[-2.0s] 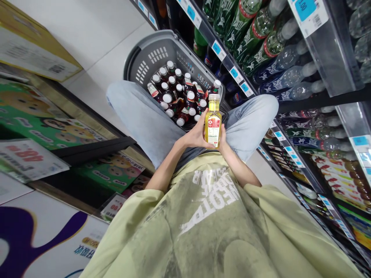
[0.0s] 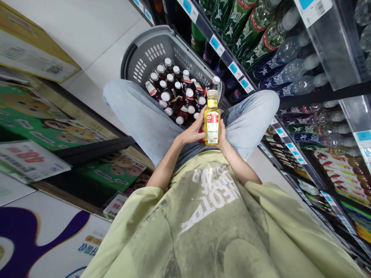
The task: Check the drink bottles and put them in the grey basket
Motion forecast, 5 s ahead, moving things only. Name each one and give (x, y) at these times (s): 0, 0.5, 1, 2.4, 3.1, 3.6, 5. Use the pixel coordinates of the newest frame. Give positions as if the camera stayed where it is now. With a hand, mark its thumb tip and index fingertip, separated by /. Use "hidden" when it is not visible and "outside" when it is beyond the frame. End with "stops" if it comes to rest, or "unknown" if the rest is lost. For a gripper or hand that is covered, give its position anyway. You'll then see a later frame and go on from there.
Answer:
left hand: (212, 137)/(208, 103) (213, 132)/(209, 101) (213, 136)/(208, 103) (211, 135)/(207, 104) (210, 131)/(208, 103) (209, 131)/(209, 105) (204, 119)/(206, 107)

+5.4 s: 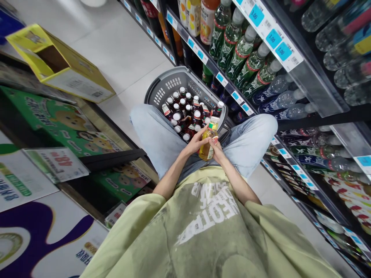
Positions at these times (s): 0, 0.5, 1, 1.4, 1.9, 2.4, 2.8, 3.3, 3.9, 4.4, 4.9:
yellow tea bottle with white cap: (209, 141) (211, 145) (209, 149) (201, 157) (196, 139) (187, 116) (189, 118) (189, 118) (189, 116) (189, 115) (187, 111)
left hand: (211, 138)/(212, 125) (206, 132)/(209, 126) (203, 132)/(206, 128) (193, 138)/(188, 141) (195, 126)/(188, 129) (189, 119)/(186, 114) (188, 125)/(189, 116) (188, 129)/(193, 119) (187, 129)/(191, 118) (190, 129)/(194, 121) (190, 126)/(194, 116)
right hand: (206, 137)/(207, 136) (211, 139)/(205, 142) (210, 140)/(200, 148) (195, 158)/(193, 153) (196, 151)/(197, 137) (195, 159)/(194, 150) (196, 158)/(195, 151) (196, 158)/(195, 151) (196, 158)/(195, 151) stops

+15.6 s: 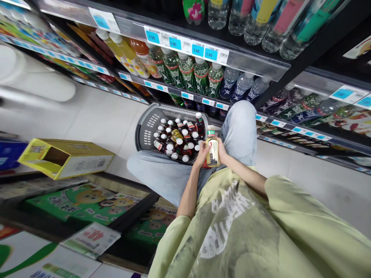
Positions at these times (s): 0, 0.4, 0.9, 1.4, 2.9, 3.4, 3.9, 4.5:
left hand: (212, 145)/(207, 144) (211, 145)/(208, 145) (211, 146)/(208, 145) (210, 145)/(207, 143) (204, 142)/(206, 143) stops

